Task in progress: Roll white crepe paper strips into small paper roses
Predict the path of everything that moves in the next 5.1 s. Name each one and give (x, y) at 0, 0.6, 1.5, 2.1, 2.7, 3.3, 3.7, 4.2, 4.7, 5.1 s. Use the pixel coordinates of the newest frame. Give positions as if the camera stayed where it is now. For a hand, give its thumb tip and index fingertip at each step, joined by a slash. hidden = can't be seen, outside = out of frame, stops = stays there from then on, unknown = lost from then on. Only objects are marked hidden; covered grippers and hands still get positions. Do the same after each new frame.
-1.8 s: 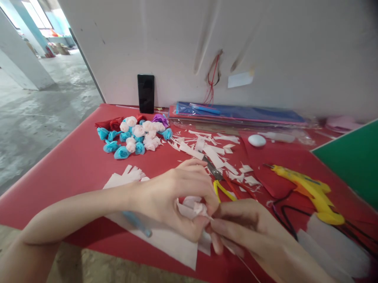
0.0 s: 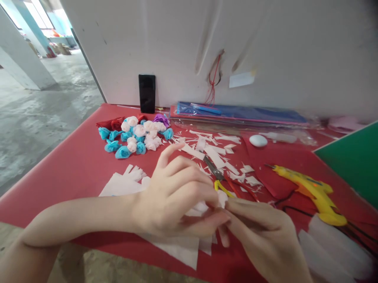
white paper rose on a wire stem: (221, 199) (224, 204) (222, 216) (210, 231) (204, 223) (204, 222) (205, 227) (203, 220) (203, 222) (216, 202)
left hand: (227, 207)/(214, 201) (217, 208)/(213, 209) (216, 216)/(222, 215) (214, 222)/(207, 225) (200, 219)/(198, 218) (207, 207)/(197, 215) (209, 214)/(200, 224) (193, 211)/(195, 217) (200, 216)/(198, 222) (211, 207)/(224, 195)
right hand: (213, 204)/(224, 240) (211, 211)/(221, 248) (214, 225)/(220, 251) (212, 232)/(227, 272) (203, 221)/(205, 240) (203, 223)/(208, 245) (203, 229)/(206, 249) (203, 219)/(202, 237) (202, 223)/(218, 252) (208, 207)/(219, 239)

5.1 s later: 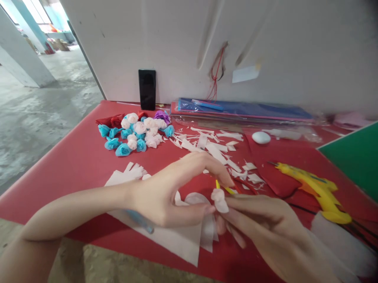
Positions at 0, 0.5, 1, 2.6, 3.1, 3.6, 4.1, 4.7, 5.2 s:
white paper rose on a wire stem: (219, 200) (224, 197) (219, 200) (215, 226) (212, 226) (212, 224) (218, 224) (227, 225) (219, 222)
left hand: (214, 206)/(228, 193) (222, 204)/(236, 196) (225, 204)/(243, 206) (211, 219)/(240, 218) (208, 224)/(241, 221) (210, 225)/(244, 221) (222, 233)/(243, 220) (217, 202)/(222, 218) (213, 210)/(216, 221)
right hand: (211, 205)/(221, 237) (211, 201)/(215, 229) (211, 202)/(204, 217) unknown

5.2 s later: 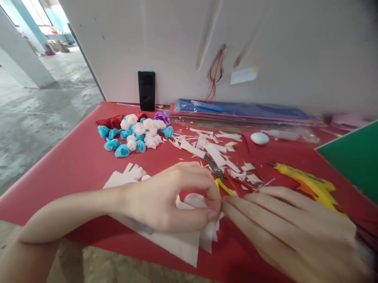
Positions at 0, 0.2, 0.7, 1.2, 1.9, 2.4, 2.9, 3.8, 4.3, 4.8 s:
white paper rose on a wire stem: (217, 222) (213, 216) (208, 213) (212, 222) (211, 229) (210, 230) (213, 232) (209, 230) (214, 227) (225, 204)
left hand: (211, 210)/(214, 221) (204, 212)/(208, 217) (198, 208)/(201, 217) (212, 199)/(208, 204) (218, 225)/(222, 230) (200, 208)/(206, 227) (200, 207)/(214, 231) (209, 209)/(212, 225) (214, 212)/(215, 225) (218, 195)/(230, 202)
right hand: (250, 219)/(216, 207) (245, 214)/(216, 205) (246, 212)/(219, 213) (251, 221)/(213, 210) (255, 222)/(217, 218) (254, 225)/(215, 219) (258, 229)/(215, 220) (258, 225)/(218, 221) (250, 227)/(215, 216) (221, 206)/(224, 225)

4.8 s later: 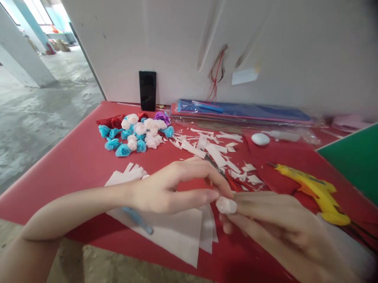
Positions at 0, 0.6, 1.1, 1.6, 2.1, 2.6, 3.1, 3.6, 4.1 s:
white paper rose on a wire stem: (226, 205) (214, 229) (226, 194) (223, 195) (220, 194) (218, 194) (215, 202) (223, 199) (217, 203)
left hand: (220, 195)/(232, 203) (223, 224)/(216, 227) (216, 192)/(213, 192) (209, 195)/(207, 195) (205, 192)/(205, 193) (205, 205)/(199, 200) (206, 189)/(205, 192) (221, 201)/(196, 196) (208, 196)/(196, 202)
right hand: (222, 206)/(225, 226) (215, 232)/(235, 268) (225, 207)/(227, 229) (216, 205)/(218, 240) (213, 199)/(202, 223) (210, 206)/(212, 239) (205, 205)/(212, 239) (217, 212)/(222, 237) (218, 210)/(213, 223)

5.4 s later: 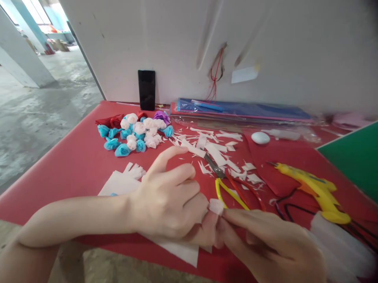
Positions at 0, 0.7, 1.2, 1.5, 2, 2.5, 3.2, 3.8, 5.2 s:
white paper rose on a wire stem: (216, 207) (215, 212) (215, 217) (214, 220) (238, 205) (233, 195) (233, 196) (234, 199) (220, 212)
left hand: (206, 203)/(192, 206) (211, 209)/(200, 206) (211, 203)/(216, 220) (206, 190)/(220, 218) (217, 198)/(229, 207) (222, 202)/(235, 198) (228, 208)/(223, 200) (227, 201)/(221, 205) (219, 191)/(226, 203)
right hand: (222, 214)/(216, 232) (221, 222)/(203, 224) (226, 226)/(205, 222) (227, 228)/(209, 220) (234, 212)/(226, 231) (218, 196)/(216, 221) (228, 203)/(222, 232) (222, 212)/(212, 215) (217, 213)/(204, 225)

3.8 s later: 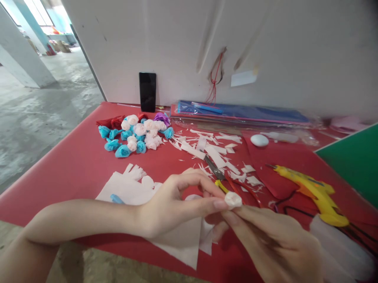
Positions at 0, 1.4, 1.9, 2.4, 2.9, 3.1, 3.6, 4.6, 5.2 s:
white paper rose on a wire stem: (233, 200) (220, 214) (231, 201) (233, 204) (231, 206) (232, 206) (231, 209) (222, 209) (219, 212)
left hand: (226, 203)/(221, 207) (219, 193)/(226, 205) (223, 205)/(230, 204) (222, 202)/(229, 210) (229, 210)/(229, 213) (227, 204)/(226, 213) (229, 210)/(228, 214) (226, 216)/(231, 220) (226, 214)/(233, 224)
right hand: (222, 214)/(212, 217) (217, 215)/(204, 226) (213, 202)/(214, 227) (211, 205)/(205, 230) (210, 208)/(205, 228) (209, 208)/(212, 232) (210, 209)/(209, 237) (224, 210)/(218, 236) (222, 218)/(214, 233)

